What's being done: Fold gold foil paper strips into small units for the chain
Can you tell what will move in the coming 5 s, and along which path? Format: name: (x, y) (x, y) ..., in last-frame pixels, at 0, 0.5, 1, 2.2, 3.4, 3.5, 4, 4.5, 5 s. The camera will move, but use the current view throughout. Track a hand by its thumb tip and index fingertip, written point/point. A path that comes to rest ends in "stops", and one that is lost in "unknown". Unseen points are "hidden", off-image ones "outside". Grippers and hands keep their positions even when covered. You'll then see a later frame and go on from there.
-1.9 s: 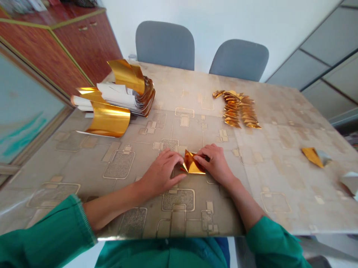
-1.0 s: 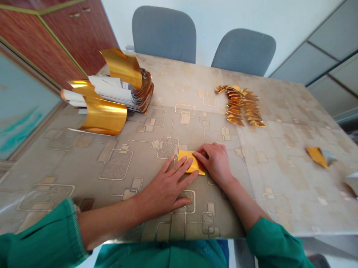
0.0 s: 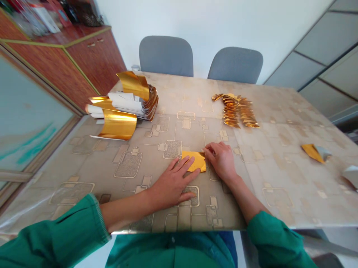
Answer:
left hand: (196, 196)/(199, 171) (195, 196)/(199, 170) (186, 192)/(196, 172) (187, 174)/(189, 173) (187, 160)/(189, 159) (188, 160)/(190, 156) (189, 156)/(190, 149) (198, 185)/(198, 158) (199, 188)/(198, 160)
right hand: (205, 149)/(206, 154) (204, 176)/(198, 171) (203, 181)/(197, 173) (204, 177)/(200, 174) (199, 163)/(198, 161) (200, 159)/(199, 160) (200, 153)/(201, 156) stops

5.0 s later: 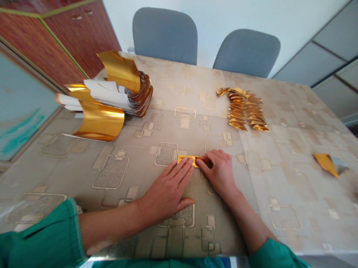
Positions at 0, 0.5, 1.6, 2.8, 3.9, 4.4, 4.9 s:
left hand: (194, 201)/(196, 169) (194, 201)/(194, 169) (182, 191)/(185, 168) (182, 191)/(184, 170) (184, 168)/(184, 167) (184, 177)/(182, 174) (184, 172)/(179, 173)
right hand: (199, 158)/(201, 163) (199, 156)/(202, 158) (200, 175)/(196, 169) (197, 174)/(195, 160) (197, 167)/(195, 154) (195, 175)/(194, 172) (197, 169)/(198, 170)

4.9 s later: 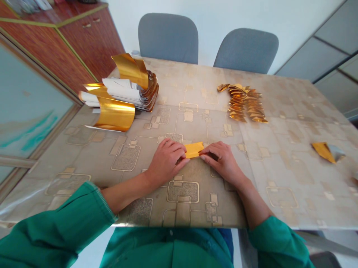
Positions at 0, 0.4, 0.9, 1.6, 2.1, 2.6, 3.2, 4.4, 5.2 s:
small gold foil paper with white backing: (194, 150) (194, 151) (193, 150) (193, 148) (192, 150) (193, 150) (192, 150) (194, 150) (198, 157)
left hand: (189, 158)/(184, 159) (187, 156)/(184, 156) (186, 155)/(184, 155) (196, 169)/(198, 159) (191, 175)/(193, 161) (189, 177)/(192, 162) (186, 176)/(189, 162) (184, 161)/(186, 161) (189, 162)/(190, 162)
right hand: (201, 155)/(201, 157) (201, 153)/(202, 156) (201, 152)/(203, 156) (201, 151)/(203, 155) (201, 151)/(203, 155) (209, 153)/(203, 151) (204, 169)/(198, 157) (208, 157)/(205, 155) (197, 149)/(199, 148)

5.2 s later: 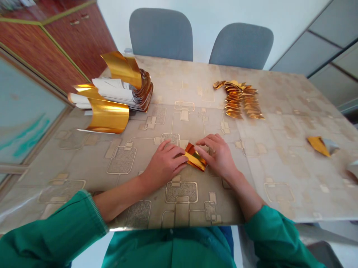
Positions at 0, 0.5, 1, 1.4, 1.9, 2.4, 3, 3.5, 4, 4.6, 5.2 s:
left hand: (186, 162)/(188, 162) (189, 168)/(192, 165) (188, 169)/(189, 166) (188, 168)/(186, 169) (190, 169)/(192, 159) (189, 168)/(191, 159) (191, 163)/(190, 161) (189, 157)/(191, 140) (190, 157)/(193, 144) (190, 158)/(192, 151) (192, 159)/(194, 155)
right hand: (194, 149)/(196, 148) (201, 148)/(204, 151) (200, 156)/(196, 156) (203, 164)/(195, 160) (202, 169)/(194, 159) (206, 170)/(204, 158) (208, 156)/(209, 157) (204, 150)/(200, 139) (203, 147)/(201, 144) (204, 145)/(198, 146) (209, 153)/(196, 147)

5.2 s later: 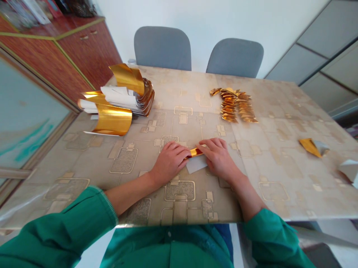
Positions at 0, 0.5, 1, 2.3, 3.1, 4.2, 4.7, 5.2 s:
small gold foil paper with white backing: (196, 158) (196, 157) (200, 160) (190, 149) stops
left hand: (190, 159)/(192, 156) (189, 159)/(191, 157) (191, 173)/(197, 165) (187, 157)/(186, 154) (189, 162)/(190, 159) (188, 155)/(188, 157) (186, 151)/(187, 151) (185, 148)/(185, 148)
right hand: (206, 154)/(194, 149) (209, 153)/(200, 150) (207, 151)/(195, 146) (190, 159)/(194, 158) (193, 160)/(191, 155) (193, 162)/(194, 159) (191, 160)/(194, 162) (188, 163)/(194, 160)

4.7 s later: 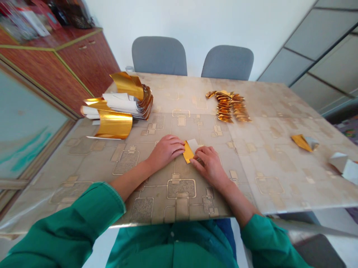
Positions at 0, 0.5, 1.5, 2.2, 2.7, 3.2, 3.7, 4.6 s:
left hand: (186, 151)/(187, 151) (184, 149)/(184, 149) (191, 156)/(189, 157) (189, 153)/(185, 154) (187, 152)/(184, 153) (188, 152)/(184, 152) (185, 153)/(188, 153) (186, 164)/(190, 162)

